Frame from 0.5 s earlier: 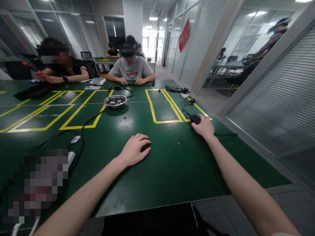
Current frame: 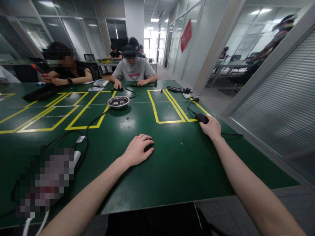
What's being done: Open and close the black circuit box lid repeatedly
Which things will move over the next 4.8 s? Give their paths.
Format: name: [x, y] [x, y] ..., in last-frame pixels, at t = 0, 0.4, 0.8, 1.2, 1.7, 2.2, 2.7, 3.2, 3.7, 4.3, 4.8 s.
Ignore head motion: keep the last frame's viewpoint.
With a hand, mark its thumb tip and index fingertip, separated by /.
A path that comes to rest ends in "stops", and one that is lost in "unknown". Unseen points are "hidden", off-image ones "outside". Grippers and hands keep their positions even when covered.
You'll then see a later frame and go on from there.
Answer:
black circuit box lid: [202, 117] [203, 117] [201, 116] [204, 117] hidden hidden hidden [155, 139] [153, 134] stops
black circuit box base: [201, 120] [202, 120] [200, 122] [202, 122] [203, 123] [200, 123] [155, 152] [160, 153] stops
circuit board with black power cord: hidden hidden [200, 120] [204, 119] [207, 119] [204, 121] [159, 151] [163, 142] [162, 145] [155, 145] [154, 143]
left hand: [152, 148]/[155, 145] [153, 149]/[155, 145] [152, 149]/[155, 145] [153, 149]/[155, 145] [153, 149]/[155, 145] [153, 149]/[155, 145] [158, 157]/[157, 147] [153, 153]/[157, 142] [153, 150]/[156, 139] [152, 148]/[155, 142] [149, 148]/[156, 139]
right hand: [200, 122]/[203, 116] [201, 122]/[204, 116] [205, 117]/[205, 119] [203, 118]/[207, 118] [198, 120]/[205, 118] [195, 122]/[198, 121] [157, 157]/[153, 152] [168, 145]/[163, 141] [167, 143]/[167, 144] [158, 145]/[157, 145] [162, 142]/[161, 143]

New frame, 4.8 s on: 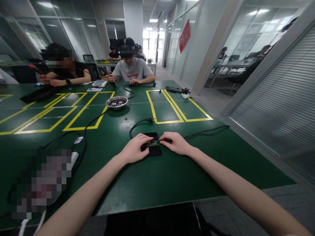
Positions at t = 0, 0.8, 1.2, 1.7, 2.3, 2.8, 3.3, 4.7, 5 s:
black circuit box lid: [151, 135] [151, 135] [151, 135] [151, 135] [151, 135] [151, 135] [151, 135] [152, 141] [153, 142]
circuit board with black power cord: [153, 144] [152, 143] [151, 142] [151, 142] [150, 149] stops
left hand: [147, 148]/[155, 140] [148, 147]/[151, 140] [148, 146]/[151, 139] [148, 146]/[151, 137] [144, 139]/[134, 148] [144, 141]/[136, 150] [144, 141]/[137, 151] [143, 144]/[144, 139] [143, 144]/[143, 140]
right hand: [160, 142]/[160, 144] [160, 141]/[159, 142] [159, 141]/[157, 142] [159, 140]/[158, 141] [160, 146]/[158, 147] [160, 144]/[165, 150] [159, 143]/[160, 144] [159, 143]/[155, 138] [159, 142]/[155, 138]

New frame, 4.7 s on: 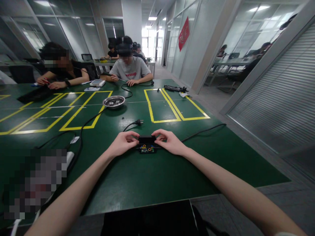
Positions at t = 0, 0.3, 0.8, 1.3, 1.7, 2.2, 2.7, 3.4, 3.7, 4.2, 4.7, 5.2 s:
black circuit box lid: [146, 140] [147, 141] [146, 141] [148, 147] [149, 145] [149, 145] [147, 146] [144, 144] [147, 144] [149, 142] [152, 143] [181, 113]
black circuit box base: [148, 151] [148, 151] [148, 151] [148, 151] [149, 150] [149, 149] [147, 150] [144, 148] [147, 148] [149, 146] [152, 147] [180, 116]
left hand: [139, 143]/[140, 139] [139, 144]/[140, 139] [140, 145]/[139, 141] [142, 155]/[143, 147] [146, 153]/[148, 144] [148, 150]/[148, 145] [149, 152]/[149, 145] [150, 148]/[148, 147] [149, 147]/[150, 144] [148, 148]/[147, 141] [148, 147]/[147, 145] [147, 146]/[151, 141]
right hand: [155, 142]/[152, 137] [155, 141]/[151, 137] [154, 140]/[151, 138] [156, 152]/[152, 148] [154, 153]/[147, 145] [153, 151]/[148, 145] [150, 151]/[149, 145] [153, 149]/[147, 149] [153, 148]/[151, 150] [151, 148]/[151, 142] [151, 152]/[146, 141] [178, 119]/[180, 111]

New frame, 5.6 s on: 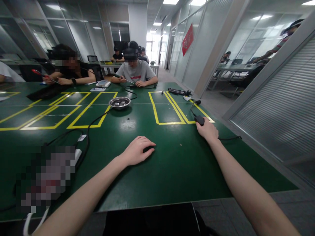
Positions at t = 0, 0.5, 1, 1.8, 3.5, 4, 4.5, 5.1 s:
black circuit box lid: [200, 120] [195, 120] [196, 121] [201, 119] [203, 119] [203, 118] [190, 122] [169, 128]
black circuit box base: [199, 123] [194, 123] [195, 123] [200, 122] [200, 123] [200, 124] [187, 130] [166, 139]
circuit board with black power cord: hidden hidden hidden hidden [201, 121] [202, 121] [188, 126] [169, 132]
right hand: [195, 122]/[201, 119] [192, 124]/[194, 119] [194, 125]/[195, 120] [200, 124]/[203, 118] [197, 125]/[203, 126] [199, 126]/[203, 125] unknown

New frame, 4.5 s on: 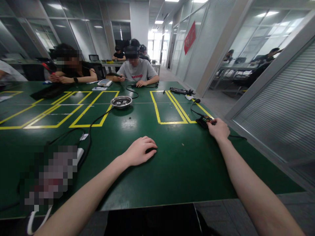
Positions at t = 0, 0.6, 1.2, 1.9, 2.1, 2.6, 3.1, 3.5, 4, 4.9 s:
black circuit box lid: [193, 122] [171, 128] [156, 141] [157, 136] stops
black circuit box base: [189, 129] [168, 138] [161, 157] [161, 157] [161, 157] [159, 156] [160, 156] [161, 157] [159, 152] [159, 152]
circuit board with black power cord: [190, 125] [171, 132] [157, 148] [157, 147] [158, 148] [157, 146] [158, 145] [157, 144] [155, 145] [154, 143]
left hand: [156, 151]/[158, 151] [155, 150]/[158, 145] [155, 154]/[157, 143] [152, 148]/[151, 147] [151, 147]/[151, 148] [150, 145]/[153, 142] [151, 156]/[155, 142] [152, 158]/[155, 139] [151, 150]/[154, 139] [146, 143]/[146, 145]

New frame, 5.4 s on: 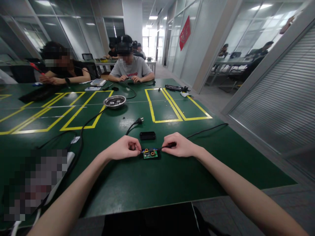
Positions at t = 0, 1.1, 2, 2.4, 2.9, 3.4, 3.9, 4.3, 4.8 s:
left hand: [142, 155]/[140, 155] [142, 149]/[141, 153] [141, 149]/[141, 152] [142, 150]/[143, 151] [141, 142]/[143, 139] [142, 143]/[143, 140] stops
right hand: [162, 150]/[165, 153] [158, 146]/[162, 149] [158, 142]/[161, 147] [158, 141]/[158, 143] [157, 140]/[151, 132] [158, 142]/[153, 133] [158, 143]/[154, 136] stops

